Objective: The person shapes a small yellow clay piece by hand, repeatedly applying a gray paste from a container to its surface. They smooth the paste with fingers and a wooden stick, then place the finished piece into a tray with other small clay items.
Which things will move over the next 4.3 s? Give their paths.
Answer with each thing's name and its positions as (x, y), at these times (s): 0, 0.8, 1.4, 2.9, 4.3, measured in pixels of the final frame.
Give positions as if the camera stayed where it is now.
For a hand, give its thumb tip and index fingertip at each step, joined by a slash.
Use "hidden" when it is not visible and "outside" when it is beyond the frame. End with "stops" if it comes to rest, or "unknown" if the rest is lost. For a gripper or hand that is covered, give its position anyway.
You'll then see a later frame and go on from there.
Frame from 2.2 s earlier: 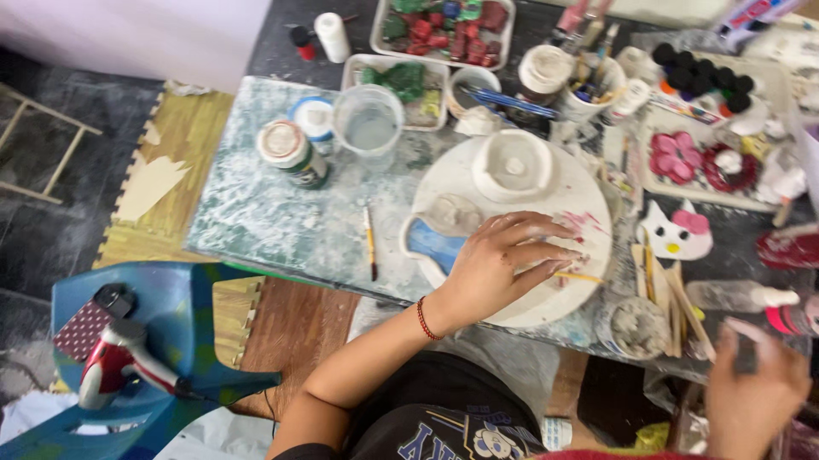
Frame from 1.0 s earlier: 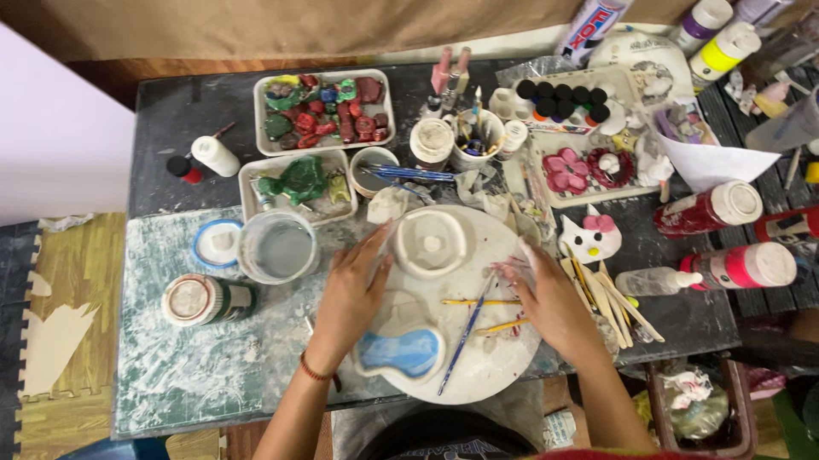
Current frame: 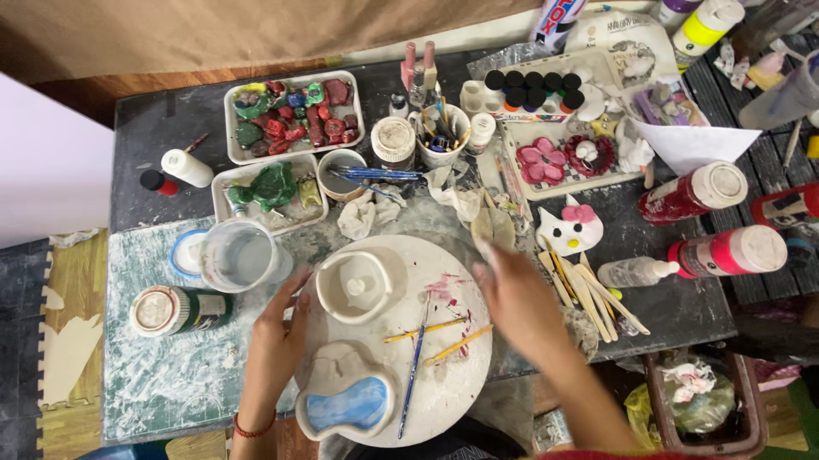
round white turntable board: (394, 340) (403, 328) (438, 296) (437, 285) (411, 295)
crumpled white tissue: (452, 192) (485, 196) hidden hidden hidden
left hand: (304, 303)/(302, 278) (313, 283)/(313, 260) (341, 270)/(338, 252) (344, 258)/(350, 249) (462, 231)/(512, 196)
right hand: (479, 272)/(486, 241) (511, 211)/(509, 189) (423, 223)/(420, 202) (492, 242)/(488, 220) (629, 209)/(648, 193)

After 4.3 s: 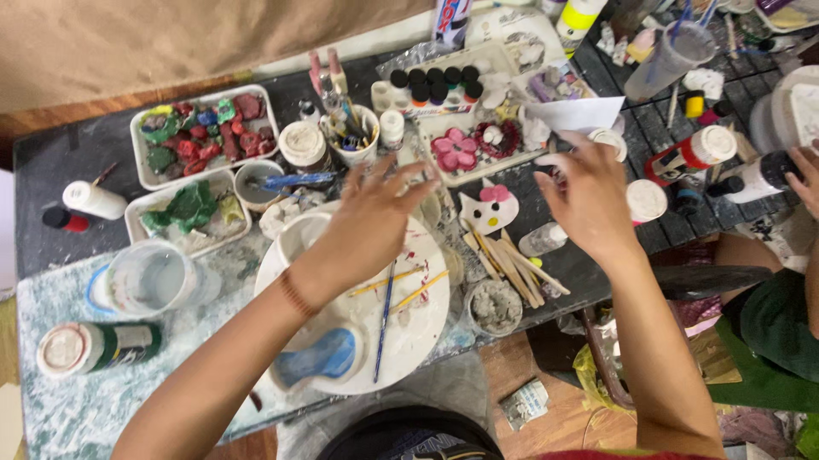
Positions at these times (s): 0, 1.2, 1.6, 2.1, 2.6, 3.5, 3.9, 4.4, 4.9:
left hand: (389, 226)/(428, 184) (239, 172)/(231, 171) (165, 194)/(149, 183) (139, 184)/(137, 157) (177, 174)/(164, 131) (186, 186)/(170, 143) (239, 246)/(195, 189) (256, 316)/(195, 274) (262, 329)/(221, 286)
right hand: (538, 178)/(551, 160) (424, 180)/(417, 173) (297, 182)/(295, 161) (220, 175)/(209, 153) (210, 176)/(202, 157) (245, 198)/(235, 182) (250, 242)/(236, 231) (285, 292)/(251, 276) (282, 320)/(250, 306)

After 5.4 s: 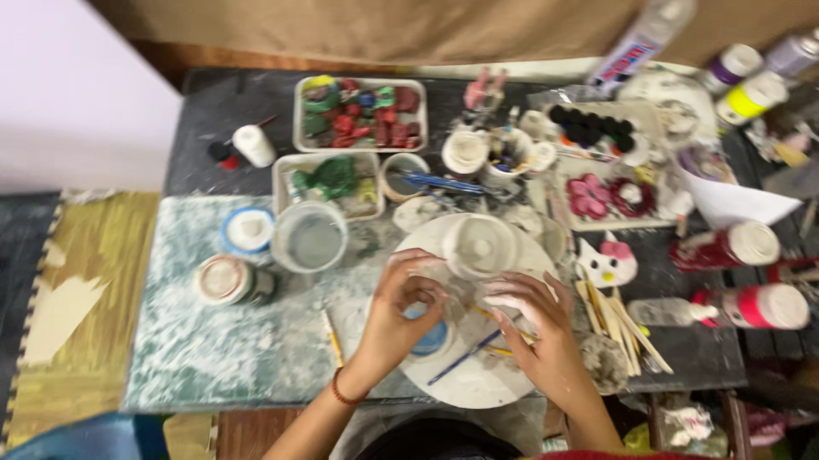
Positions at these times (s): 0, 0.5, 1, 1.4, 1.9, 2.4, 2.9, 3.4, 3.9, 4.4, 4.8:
wooden sculpting stick: (641, 336) (641, 336) (641, 336) (641, 336) (641, 336) (641, 336) (641, 336) (637, 340) (724, 431) (708, 409) (660, 358)
left hand: (446, 303)/(441, 265) (476, 286)/(492, 252) (523, 313)/(534, 278) (530, 331)/(549, 299) (572, 384)/(593, 359) (543, 383)/(554, 357) (605, 456)/(632, 408) (607, 412)/(595, 337) (611, 410)/(597, 336) (606, 408)/(598, 341) (594, 413)/(610, 361)
right hand: (496, 314)/(491, 297) (573, 324)/(568, 310) (587, 345)/(585, 326) (685, 385)/(690, 371) (597, 416)/(665, 371) (614, 410)/(648, 380) (676, 401)/(687, 394) (652, 371)/(663, 363) (734, 452)/(728, 452) (699, 421)/(691, 414) (653, 388)/(647, 367)

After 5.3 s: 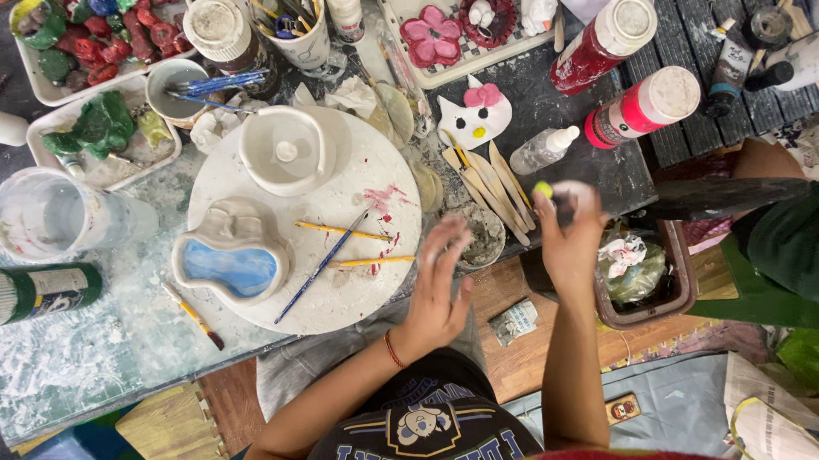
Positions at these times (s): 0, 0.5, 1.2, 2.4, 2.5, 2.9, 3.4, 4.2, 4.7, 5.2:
small yellow clay ball: (543, 190) (510, 264) (516, 277) (509, 278) (507, 278) (513, 280) (512, 281) (503, 277) stops
left hand: (470, 274)/(467, 232) (511, 280)/(517, 256) (514, 292)/(525, 261) (507, 295)/(518, 263) (508, 294)/(519, 262) (504, 293)/(517, 269) (505, 291)/(518, 271) (499, 294)/(504, 268) (497, 293)/(498, 266) (494, 290)/(501, 275)
right hand: (537, 196)/(550, 193) (536, 263)/(521, 258) (524, 289)/(535, 272) (519, 289)/(531, 280) (519, 289)/(531, 282) (526, 290)/(528, 285) (536, 285)/(529, 282) (515, 284)/(524, 278) (515, 285)/(523, 276) (507, 281)/(522, 279)

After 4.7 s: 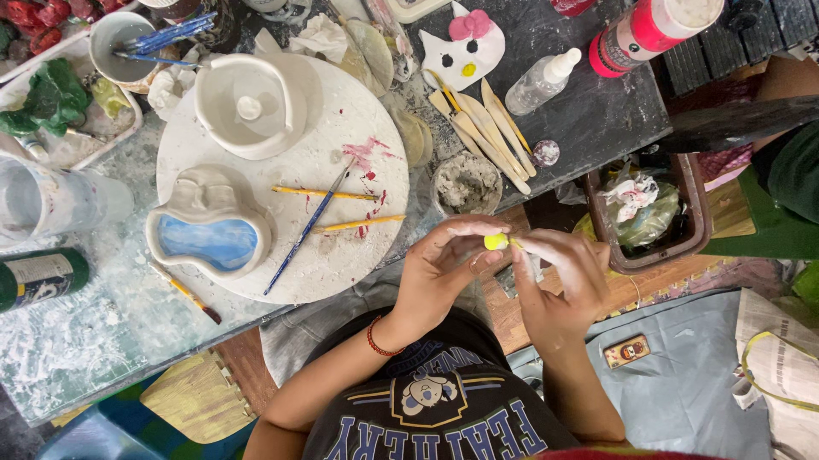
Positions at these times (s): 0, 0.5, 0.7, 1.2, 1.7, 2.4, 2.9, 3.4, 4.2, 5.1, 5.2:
right hand: (513, 249)/(522, 240) (504, 246)/(519, 243) (511, 246)/(521, 239) (533, 248)/(530, 249) (530, 245)/(527, 238) (530, 248)/(541, 245) (513, 264)/(522, 250) (526, 250)/(529, 248) (518, 257)/(529, 246) (524, 244)/(532, 238) (524, 245)/(531, 239)

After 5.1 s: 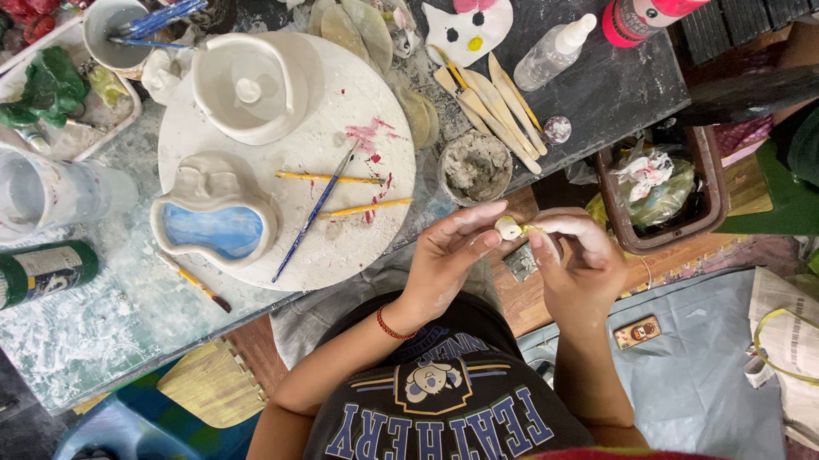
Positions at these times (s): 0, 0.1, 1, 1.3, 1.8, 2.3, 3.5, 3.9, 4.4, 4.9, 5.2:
left hand: (492, 241)/(501, 209) (490, 240)/(504, 214) (481, 231)/(502, 215) (488, 236)/(500, 204) (491, 240)/(476, 195) (492, 237)/(474, 193) (489, 238)/(466, 211) (489, 237)/(456, 219) (487, 237)/(459, 218) (481, 232)/(460, 215) (485, 235)/(450, 221)
right hand: (531, 232)/(539, 226) (531, 233)/(539, 226) (530, 225)/(542, 221) (516, 233)/(531, 229) (514, 232)/(524, 223) (517, 221)/(529, 215) (516, 234)/(524, 222) (512, 234)/(522, 226) (519, 232)/(533, 224) (514, 232)/(526, 226) (509, 230)/(521, 226)

